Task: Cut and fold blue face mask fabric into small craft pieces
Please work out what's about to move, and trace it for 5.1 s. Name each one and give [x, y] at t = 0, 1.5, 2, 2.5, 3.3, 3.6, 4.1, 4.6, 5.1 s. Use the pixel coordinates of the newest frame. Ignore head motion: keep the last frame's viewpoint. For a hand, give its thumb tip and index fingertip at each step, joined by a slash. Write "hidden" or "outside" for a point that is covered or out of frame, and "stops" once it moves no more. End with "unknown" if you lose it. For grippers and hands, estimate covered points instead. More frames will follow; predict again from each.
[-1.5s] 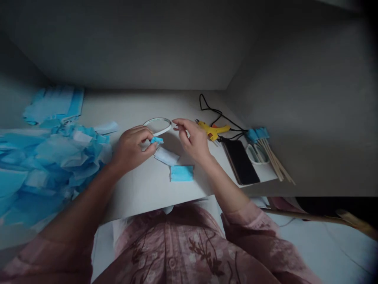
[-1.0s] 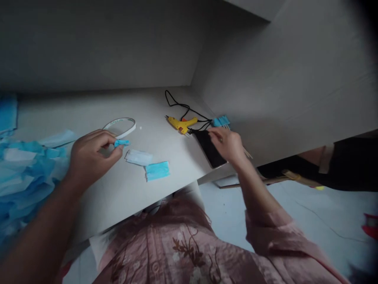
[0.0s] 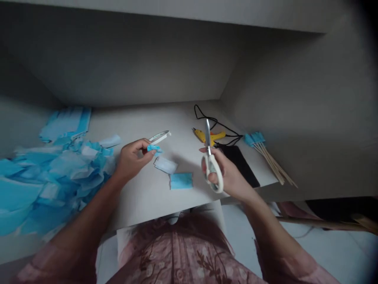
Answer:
white tape roll: [157, 138] [156, 137] [156, 138] [156, 135] [161, 138] [157, 138] [151, 138] [144, 136] [142, 137]
white-handled scissors: [210, 158] [170, 147] [172, 148] [188, 141] [174, 148] [188, 142] [191, 157] [173, 149] [173, 149]
small folded blue fabric petal: [154, 148] [156, 148] [156, 147] [153, 145] [158, 149] [153, 146] [145, 140] [149, 140] [163, 157]
right hand: [206, 175]/[202, 151] [169, 154]/[172, 140] [170, 154]/[175, 140] [187, 144]/[188, 134] [174, 152]/[176, 141] [188, 150]/[190, 138] [196, 149]/[196, 154] [189, 145]/[188, 149] [176, 152]/[174, 152]

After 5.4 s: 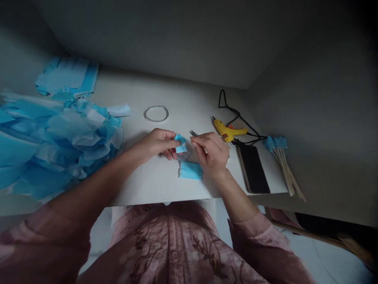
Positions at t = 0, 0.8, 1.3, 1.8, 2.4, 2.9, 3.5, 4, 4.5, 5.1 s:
white tape roll: [157, 114] [157, 114] [157, 114] [157, 114] [157, 114] [158, 114] [173, 107] [188, 120] [180, 127] [184, 134]
white-handled scissors: [195, 136] [195, 136] [195, 136] [195, 136] [195, 136] [195, 136] [195, 136] [215, 152] [242, 145] [220, 141]
small folded blue fabric petal: [180, 144] [181, 144] [179, 142] [182, 140] [180, 135] [160, 121] [163, 114] [168, 117] [165, 116] [165, 118]
left hand: [186, 144]/[180, 149] [185, 145]/[180, 150] [181, 142]/[179, 147] [185, 145]/[179, 148] [178, 136]/[175, 138] [157, 123]/[156, 126] [163, 118]/[163, 121] [171, 121]/[168, 123] [170, 117]/[165, 122] [170, 122]/[169, 123]
right hand: [192, 143]/[186, 141] [188, 148]/[183, 146] [192, 144]/[184, 139] [183, 138]/[183, 126] [190, 130]/[186, 123] [197, 135]/[190, 130] [207, 138]/[201, 133] [215, 159]/[214, 148] [235, 144]/[220, 132] [203, 137]/[199, 129]

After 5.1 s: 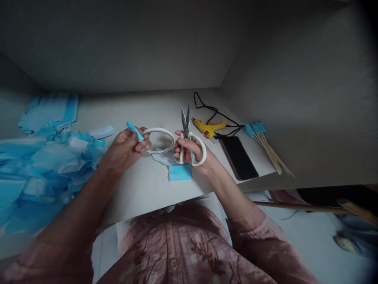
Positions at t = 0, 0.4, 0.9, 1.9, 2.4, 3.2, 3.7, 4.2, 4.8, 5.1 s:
white tape roll: [158, 140] [158, 142] [148, 130] [158, 133] [154, 133] [146, 141] stops
white-handled scissors: [188, 140] [196, 137] [200, 144] [183, 142] [198, 147] [191, 151] stops
small folded blue fabric petal: [135, 131] [139, 134] [130, 125] [142, 136] [155, 141] [146, 128] [153, 133] stops
left hand: [140, 133]/[142, 134] [145, 138]/[145, 138] [137, 127]/[135, 126] [149, 138]/[147, 137] [153, 140]/[157, 142] [147, 131]/[146, 138] [154, 135]/[153, 143] [153, 134]/[152, 143] [155, 136]/[154, 142] [152, 132]/[155, 141]
right hand: [177, 139]/[176, 133] [183, 138]/[182, 128] [190, 146]/[189, 144] [174, 146]/[174, 151] [201, 153]/[198, 144] [191, 132]/[191, 136] [186, 125]/[187, 132] [157, 137]/[161, 139] stops

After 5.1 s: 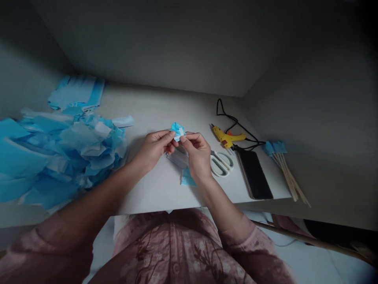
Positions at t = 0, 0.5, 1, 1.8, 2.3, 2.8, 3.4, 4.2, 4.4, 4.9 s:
white tape roll: [174, 141] [174, 141] [174, 141] [174, 141] [174, 141] [174, 141] [174, 141] [183, 146] [188, 152] [188, 152]
small folded blue fabric petal: [178, 132] [175, 131] [176, 130] [174, 137] [181, 139] [182, 139] [173, 115] stops
white pleated mask piece: [178, 159] [178, 159] [178, 159] [178, 159] [178, 159] [178, 159] [178, 159] [216, 133] [199, 137] [179, 141]
left hand: [179, 133]/[177, 141] [179, 135]/[173, 141] [178, 135]/[172, 141] [177, 133]/[172, 139] [183, 138]/[178, 143] [182, 143]/[175, 147] [150, 118]/[154, 118] [177, 153]/[180, 155] [183, 148]/[187, 146] [181, 137]/[174, 144]
right hand: [182, 137]/[185, 139] [181, 137]/[183, 140] [195, 133]/[189, 134] [179, 141]/[177, 147] [180, 140]/[179, 134] [184, 138]/[182, 135] [185, 122]/[177, 111] [215, 134]/[217, 128] [199, 140]/[200, 128] [180, 138]/[178, 133]

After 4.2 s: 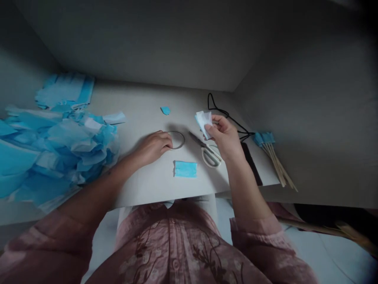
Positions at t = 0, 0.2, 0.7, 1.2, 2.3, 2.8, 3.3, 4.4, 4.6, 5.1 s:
white pleated mask piece: [204, 124] [188, 128] [168, 132] [168, 133] [168, 130] [173, 129] [173, 130] [179, 125] [178, 126] [170, 132]
left hand: [170, 147]/[173, 149] [174, 141]/[179, 139] [171, 130]/[165, 137] [168, 131]/[168, 123] [166, 127]/[164, 132] [171, 132]/[169, 128] [171, 133]/[169, 136] [172, 137]/[177, 137] [167, 129]/[168, 128] [165, 128]/[164, 134]
right hand: [204, 125]/[206, 120] [189, 132]/[190, 121] [170, 130]/[168, 126] [172, 129]/[179, 137] [178, 125]/[179, 134] [177, 126]/[178, 134] [178, 127]/[177, 132] [184, 123]/[179, 131] [186, 120]/[180, 134] [178, 127]/[184, 140]

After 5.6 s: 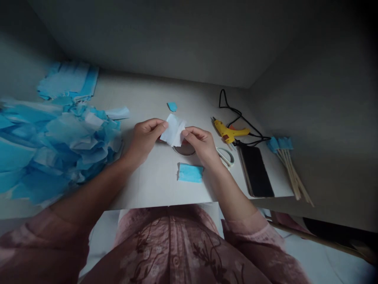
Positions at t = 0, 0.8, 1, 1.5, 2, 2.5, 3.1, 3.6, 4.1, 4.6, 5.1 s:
white pleated mask piece: [173, 130] [180, 134] [180, 134] [176, 133] [177, 133] [178, 134] [178, 137] [177, 134] [177, 135] [177, 141] [181, 135]
left hand: [170, 123]/[168, 131] [176, 128]/[175, 135] [177, 130]/[178, 135] [177, 132]/[176, 135] [177, 133]/[177, 135] [177, 132]/[175, 137] [180, 136]/[177, 140] [176, 131]/[175, 136] [176, 127]/[173, 135] [180, 135]/[173, 139] [174, 129]/[174, 123]
right hand: [182, 131]/[180, 136] [183, 133]/[182, 133] [184, 132]/[184, 132] [181, 131]/[184, 132] [180, 133]/[181, 117] [190, 124]/[188, 134] [185, 127]/[184, 133] [186, 127]/[186, 133] [186, 125]/[187, 139] [181, 130]/[183, 137] [192, 122]/[190, 134]

